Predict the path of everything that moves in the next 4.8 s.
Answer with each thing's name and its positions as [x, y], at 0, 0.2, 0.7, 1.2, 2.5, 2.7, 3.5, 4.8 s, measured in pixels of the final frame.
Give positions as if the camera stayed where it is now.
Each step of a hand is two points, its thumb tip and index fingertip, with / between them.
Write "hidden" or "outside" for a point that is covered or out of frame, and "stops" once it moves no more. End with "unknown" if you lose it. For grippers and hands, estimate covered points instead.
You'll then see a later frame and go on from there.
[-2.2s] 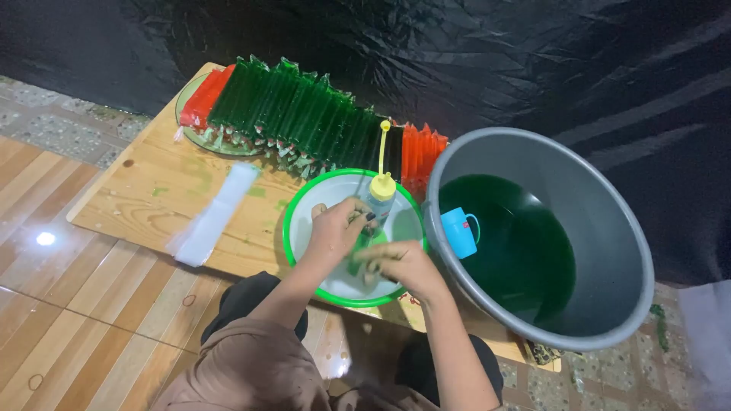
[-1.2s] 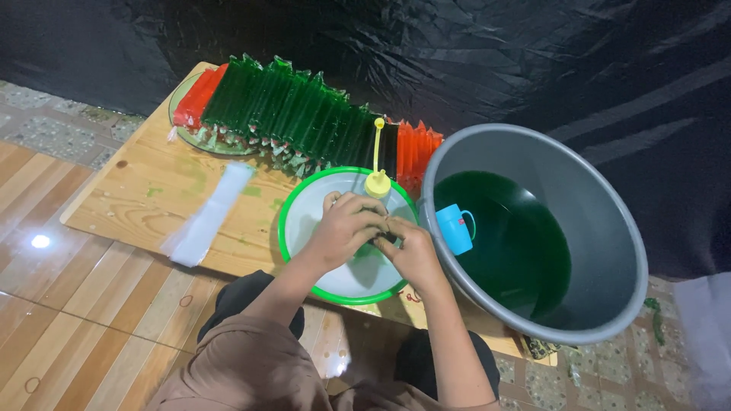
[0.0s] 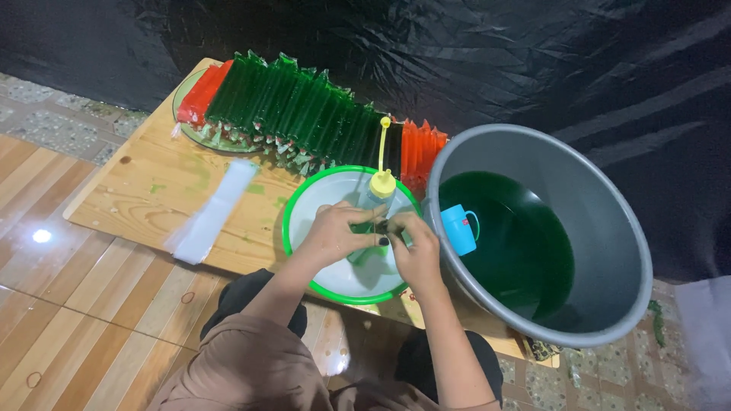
left hand: [391, 240]/[380, 213] [381, 242]/[382, 223] [373, 218]/[375, 217] [374, 219]/[373, 218] [391, 224]/[395, 226] [378, 215]/[379, 219] [388, 220]/[382, 202] [376, 212]/[379, 214]
right hand: [390, 235]/[389, 232] [388, 230]/[372, 232] [384, 255]/[384, 261] [375, 269]/[366, 267] [384, 240]/[385, 242] [392, 229]/[390, 223] [395, 228]/[404, 220] [370, 274]/[364, 269]

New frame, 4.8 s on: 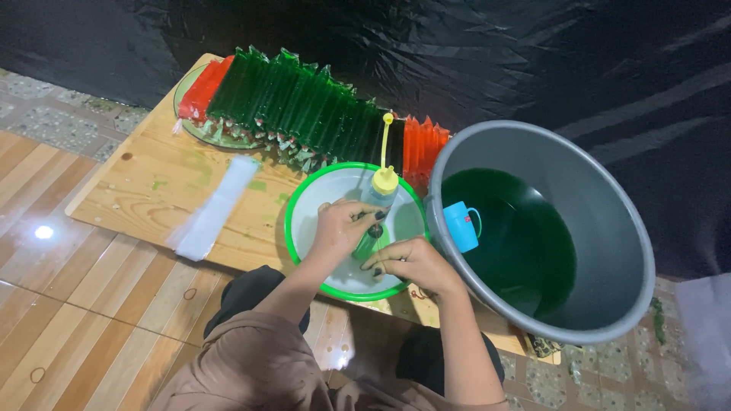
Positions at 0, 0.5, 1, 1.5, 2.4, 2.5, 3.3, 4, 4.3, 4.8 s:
left hand: [378, 208]/[381, 210] [381, 214]/[383, 217] [388, 229]/[396, 223] [378, 224]/[375, 224] [393, 227]/[384, 209] [393, 228]/[386, 211] [379, 228]/[381, 213] [375, 219]/[374, 213] [374, 218]/[374, 211] [373, 222]/[379, 216]
right hand: [372, 270]/[366, 265] [378, 226]/[380, 209] [374, 242]/[384, 238] [393, 222]/[389, 215] [401, 222]/[397, 214] [402, 223]/[398, 216] [396, 229]/[395, 216] [390, 231]/[389, 230] [374, 241]/[385, 231] [380, 236]/[383, 225]

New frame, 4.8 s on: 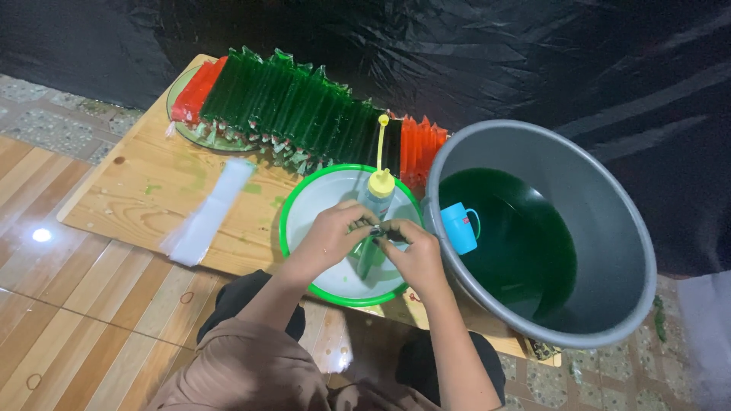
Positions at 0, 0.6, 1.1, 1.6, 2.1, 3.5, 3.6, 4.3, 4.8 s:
plastic ice pop sleeve: [367, 255] [366, 257] [351, 245] [328, 259] [245, 110] hidden hidden hidden hidden
plastic ice pop sleeve: hidden hidden hidden hidden hidden hidden hidden [206, 211] [329, 261]
left hand: [370, 226]/[376, 220] [369, 223]/[368, 224] [346, 228]/[348, 236] [328, 262]/[312, 261] [247, 131]/[235, 124] [247, 214]/[252, 211] [246, 211]/[250, 209] [243, 181]/[241, 179] [359, 214]/[364, 205]
right hand: [377, 241]/[379, 229] [369, 243]/[379, 229] [363, 242]/[365, 238] [298, 308]/[299, 285] [409, 221]/[420, 199] [408, 225]/[410, 212] [408, 225]/[411, 213] [405, 227]/[408, 215] [375, 228]/[376, 213]

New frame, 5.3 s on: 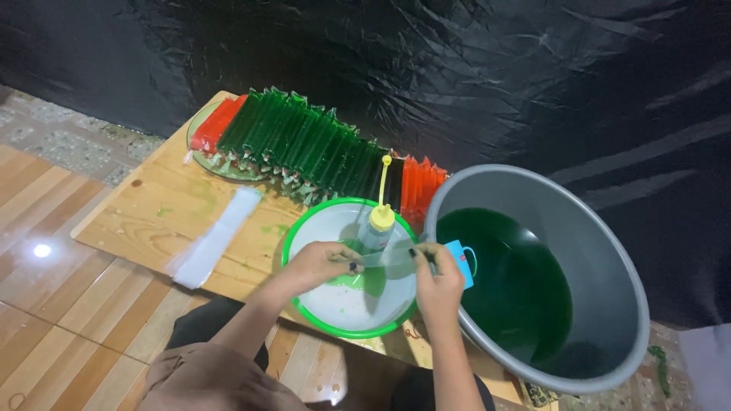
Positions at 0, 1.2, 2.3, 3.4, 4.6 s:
squeeze bottle with yellow cap: [376, 232] [376, 232] [376, 232] [376, 240] [452, 206]
plastic ice pop sleeve: [379, 260] [357, 273] [365, 270] [340, 250] [356, 230]
left hand: [358, 266]/[360, 256] [363, 266]/[363, 243] [365, 266]/[368, 264] [335, 238]/[340, 226] [355, 230]/[361, 214]
right hand: [417, 255]/[415, 249] [374, 265]/[381, 243] [382, 261]/[383, 244] [391, 232]/[372, 234] [465, 196]/[456, 206]

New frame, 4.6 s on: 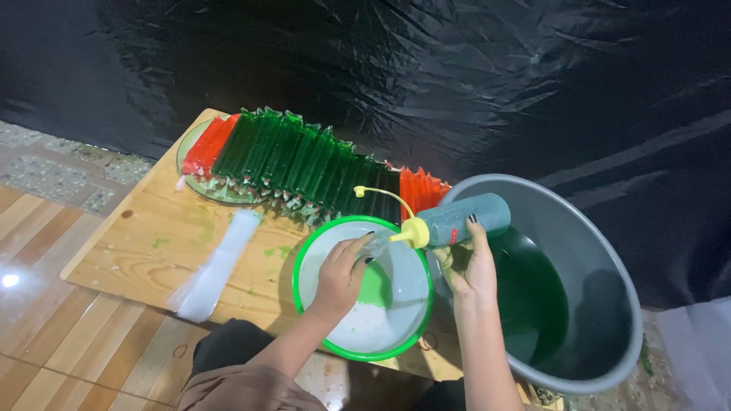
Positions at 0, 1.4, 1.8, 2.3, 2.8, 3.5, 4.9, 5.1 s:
squeeze bottle with yellow cap: [457, 221] [430, 192] [417, 186] [426, 182] [423, 182] [420, 186] [430, 186] [424, 185]
plastic ice pop sleeve: [368, 253] [362, 262] [354, 258] [355, 258] [355, 261] [355, 263] [352, 262] [348, 262]
left hand: [367, 254]/[371, 237] [390, 248]/[388, 239] [379, 247]/[381, 229] [376, 238]/[382, 231] [375, 242]/[378, 236] [374, 244]/[372, 234] [369, 239]/[369, 233] [368, 242]/[363, 235]
right hand: [472, 214]/[462, 222] [406, 214]/[437, 187] [393, 209]/[427, 178] [398, 205]/[429, 178] [398, 210]/[430, 181] [394, 210]/[429, 178] [410, 203]/[442, 177] [401, 202]/[434, 176]

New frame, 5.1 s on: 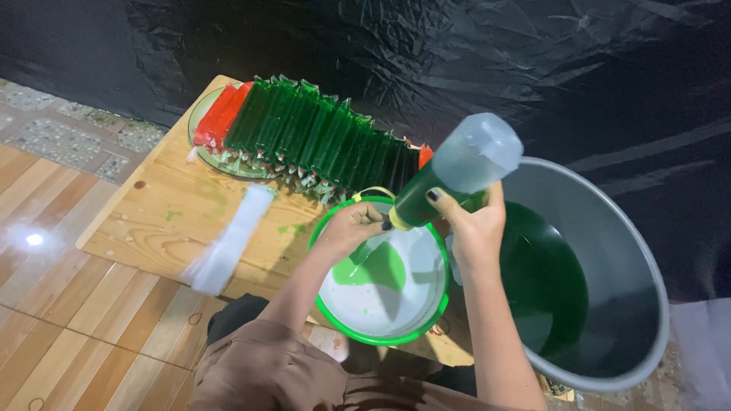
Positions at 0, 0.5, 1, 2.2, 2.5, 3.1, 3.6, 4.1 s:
squeeze bottle with yellow cap: [455, 172] [444, 173] [451, 171] [466, 172] [474, 181] [435, 232] [410, 243] [407, 240]
right hand: [429, 191]/[468, 163] [417, 194]/[461, 162] [422, 191]/[467, 161] [444, 177]/[474, 169] [477, 174]/[480, 185] [456, 223]/[425, 224] [420, 236]/[400, 239] [402, 266]/[407, 254]

